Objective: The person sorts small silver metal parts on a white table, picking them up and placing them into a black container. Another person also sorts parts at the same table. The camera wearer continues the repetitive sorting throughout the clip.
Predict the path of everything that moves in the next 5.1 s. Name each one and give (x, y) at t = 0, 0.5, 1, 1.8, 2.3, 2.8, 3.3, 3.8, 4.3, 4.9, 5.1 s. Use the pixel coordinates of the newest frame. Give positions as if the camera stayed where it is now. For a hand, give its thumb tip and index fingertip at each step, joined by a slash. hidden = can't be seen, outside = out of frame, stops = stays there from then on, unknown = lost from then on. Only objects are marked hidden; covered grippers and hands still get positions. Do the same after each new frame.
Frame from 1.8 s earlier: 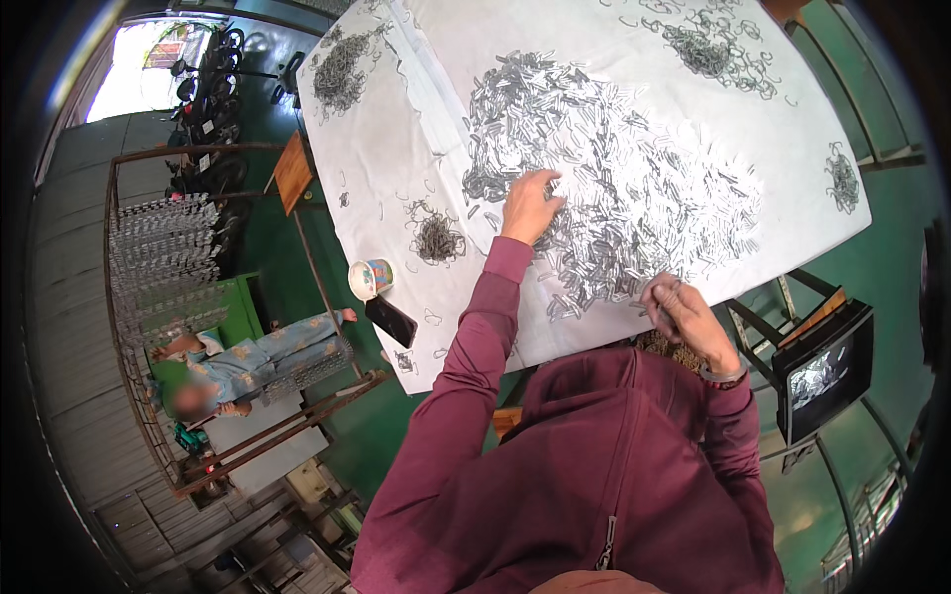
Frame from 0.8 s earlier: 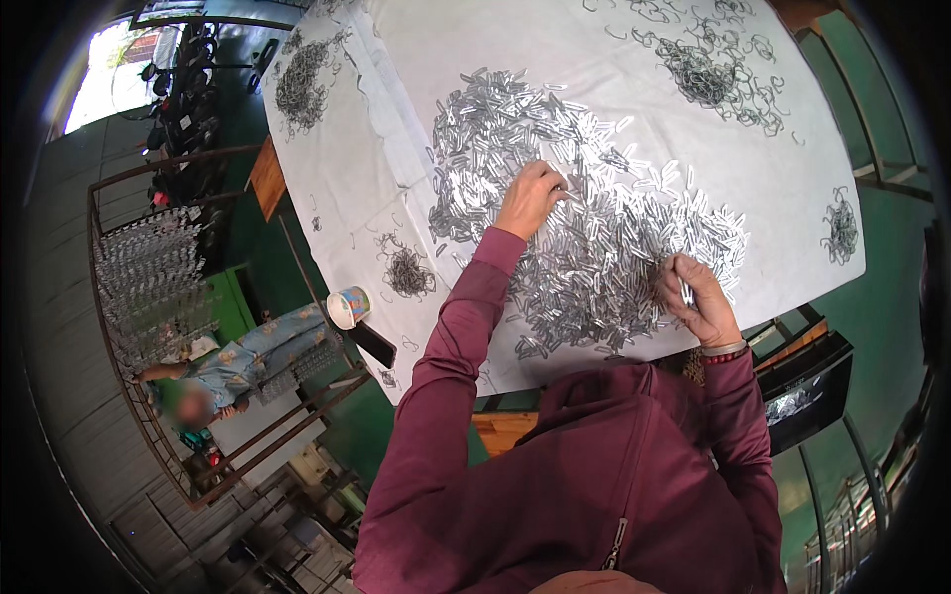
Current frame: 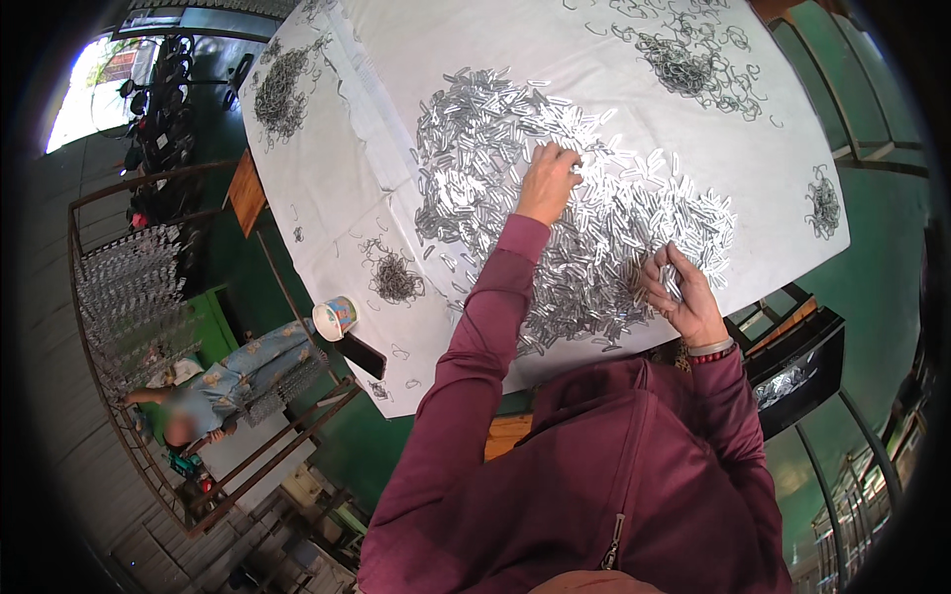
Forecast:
handful of silver metal clips: (669, 281) (674, 295) (663, 262) (708, 258) (706, 272) (714, 268) (722, 270) (712, 275) (712, 266) (711, 264) (708, 272)
left hand: (579, 176)/(575, 157) (544, 174)/(547, 158) (599, 175)/(598, 168) (607, 141)/(603, 136) (581, 156)/(579, 141) (573, 157)/(582, 146) (569, 142)/(571, 119) (550, 186)/(553, 173) (567, 149)/(562, 139) (555, 228)/(553, 192) (545, 237)/(538, 213)
right hand: (673, 241)/(663, 261) (672, 251)/(669, 282) (674, 231)/(657, 238) (712, 221)/(711, 246) (711, 237)/(709, 263) (719, 231)/(716, 257) (729, 235)/(728, 260) (718, 237)/(717, 265) (717, 229)/(716, 253) (716, 224)/(716, 251) (712, 233)/(713, 258)

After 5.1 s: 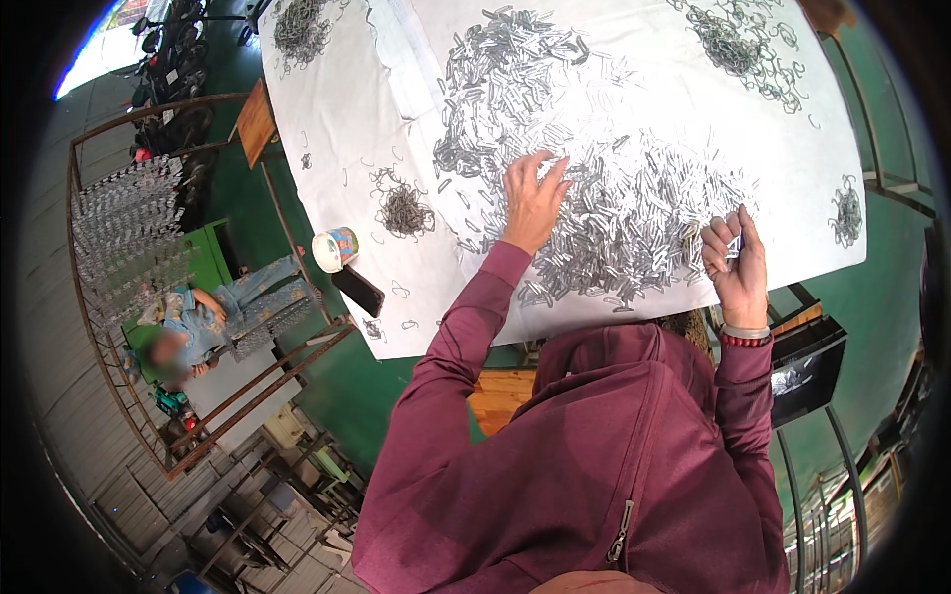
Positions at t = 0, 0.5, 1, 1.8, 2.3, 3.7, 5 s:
handful of silver metal clips: (734, 247) (669, 251) (710, 260) (693, 299) (660, 276) (711, 306) (711, 310)
left hand: (569, 186)/(565, 160) (609, 186)/(604, 178) (645, 192)/(651, 163) (573, 164)/(572, 155) (597, 193)/(600, 185) (620, 177)/(624, 167) (606, 162)/(608, 158)
right hand: (742, 208)/(740, 234) (684, 221)/(672, 230) (719, 221)/(713, 243) (705, 268)/(686, 277) (686, 254)/(652, 245) (726, 275)/(715, 291) (725, 277)/(717, 299)

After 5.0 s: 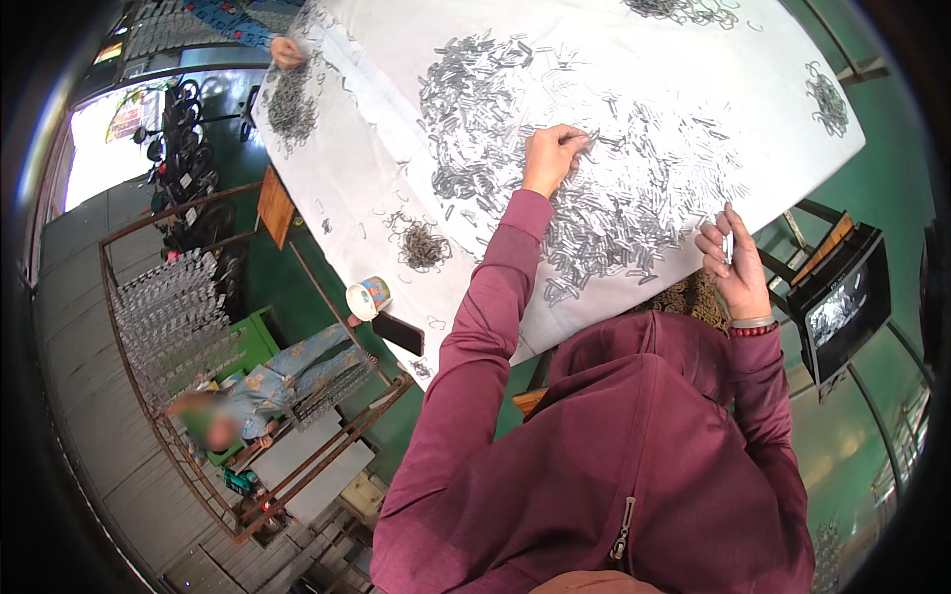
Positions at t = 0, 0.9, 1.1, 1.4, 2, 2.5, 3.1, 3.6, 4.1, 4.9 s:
handful of silver metal clips: (728, 245) (702, 268) (679, 260) (635, 231) (717, 263) (698, 255) (674, 243) (770, 221) (852, 328) hidden
left hand: (584, 144)/(585, 140) (545, 161)/(541, 154) (550, 174)/(551, 165) (599, 224)/(600, 211) (575, 160)/(583, 154) (580, 151)/(577, 145) (596, 153)/(590, 149) (615, 210)/(627, 188) (577, 171)/(581, 159) (551, 173)/(556, 161)
right hand: (729, 206)/(729, 231) (703, 225)/(702, 250) (683, 228)/(676, 240) (645, 204)/(629, 209) (717, 222)/(716, 248) (700, 215)/(696, 236) (689, 220)/(669, 217) (786, 205)/(773, 195) (862, 335)/(856, 314) (654, 242)/(640, 221)

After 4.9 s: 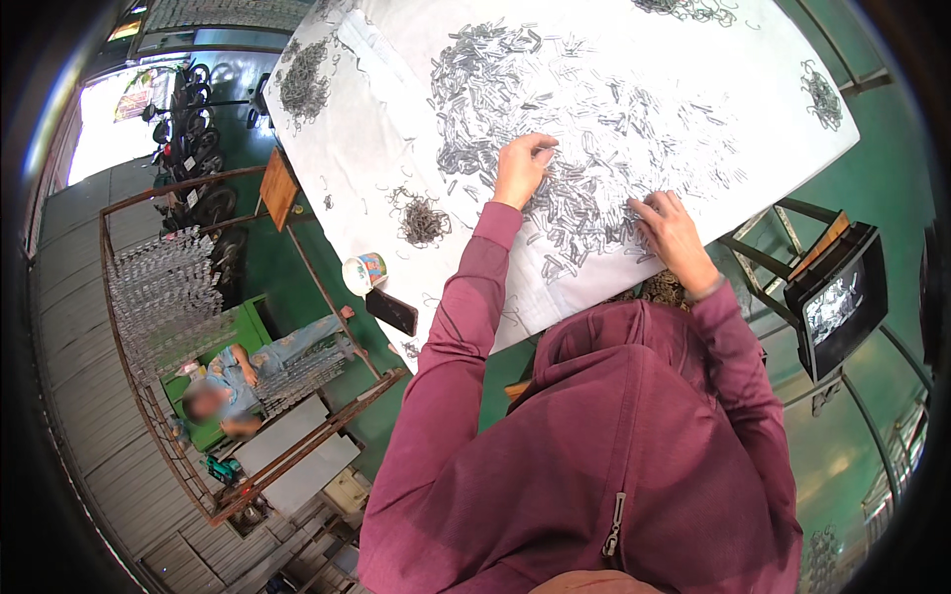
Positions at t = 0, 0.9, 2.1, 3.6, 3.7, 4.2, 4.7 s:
small bunch of silver metal clips: hidden (663, 157) (719, 245) (740, 259) hidden hidden hidden
left hand: (550, 155)/(556, 145) (608, 125)/(603, 117) (557, 204)/(553, 191) (594, 208)/(605, 192) (577, 187)/(585, 164) (626, 233)/(638, 196) (574, 208)/(571, 170)
right hand: (650, 222)/(636, 201) (686, 138)/(647, 132) (732, 224)/(710, 214) (747, 232)/(737, 218) (753, 248)/(744, 235) (756, 261)/(747, 245) (772, 250)/(763, 236)

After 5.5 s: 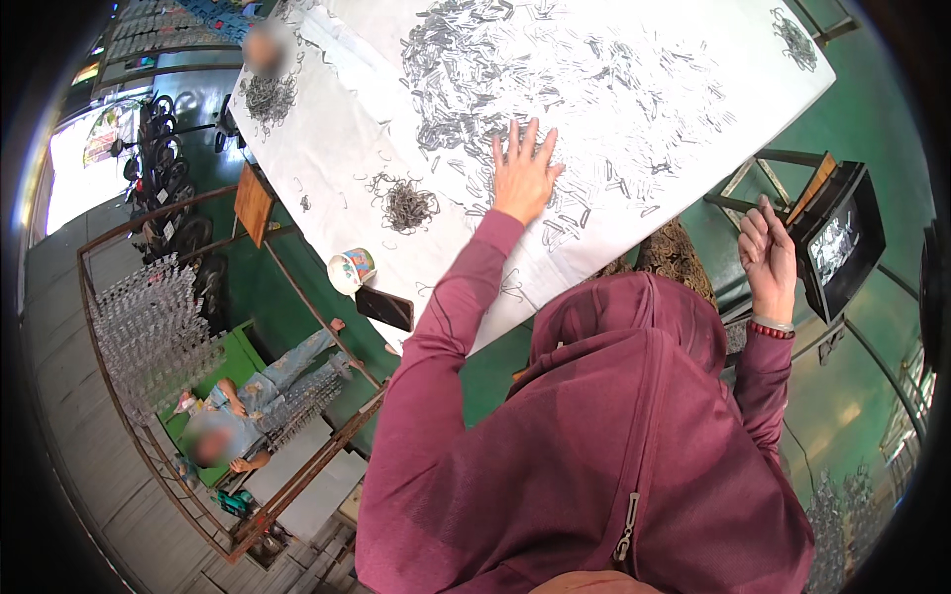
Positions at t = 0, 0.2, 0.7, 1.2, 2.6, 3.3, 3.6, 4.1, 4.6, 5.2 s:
small bunch of silver metal clips: hidden hidden hidden hidden hidden (724, 142) (739, 140) (819, 141) (818, 134) (797, 122)
right hand: (769, 209)/(760, 197) (765, 205)/(757, 194) (765, 202)/(755, 192) (771, 198)/(762, 177) (777, 105)/(751, 83) (722, 108)/(692, 121) (731, 115)/(730, 127) (812, 119)/(820, 137) (811, 112)/(818, 129) (790, 101)/(795, 117)

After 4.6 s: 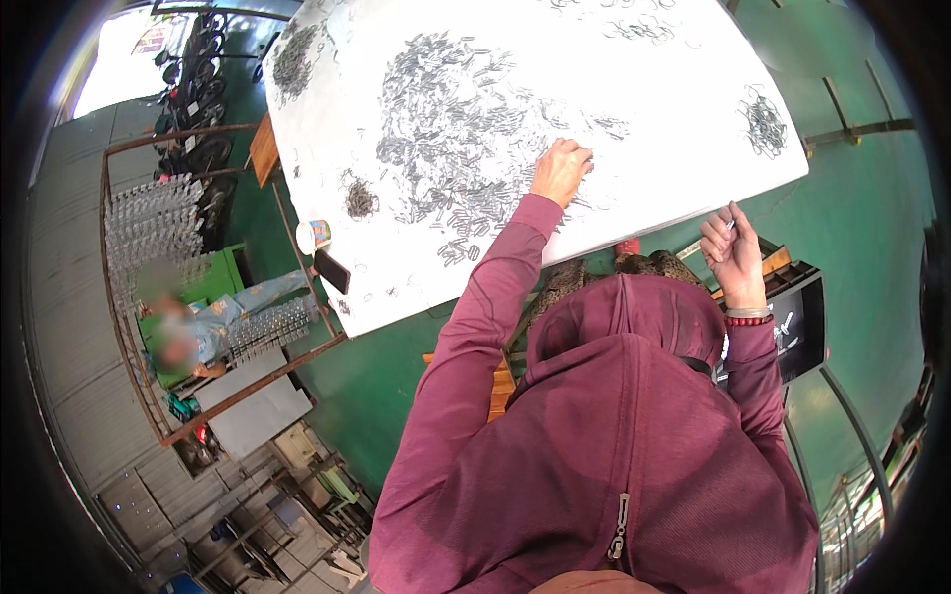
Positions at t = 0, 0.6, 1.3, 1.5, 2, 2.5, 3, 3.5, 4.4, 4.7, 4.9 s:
small bunch of silver metal clips: (731, 227) (702, 210) (674, 211) (707, 234) (702, 219) (729, 254) (729, 244) (742, 258) (717, 223) (698, 210) (695, 205)
left hand: (587, 167)/(586, 156) (573, 150)/(575, 129) (613, 159)/(625, 127) (591, 164)/(601, 142) (544, 134)/(557, 125) (565, 153)/(579, 134) (619, 201)/(624, 171) (626, 161)/(635, 135) (580, 184)/(580, 153) (588, 157)/(585, 128) (627, 171)/(629, 141)
right hand: (733, 203)/(732, 222) (703, 187)/(699, 204) (689, 191)/(676, 192) (719, 216)/(711, 216) (715, 204)/(702, 191) (739, 240)/(730, 226) (749, 229)/(728, 218) (759, 246)/(742, 231) (732, 207)/(719, 196) (712, 193)/(697, 184) (707, 187)/(694, 178)

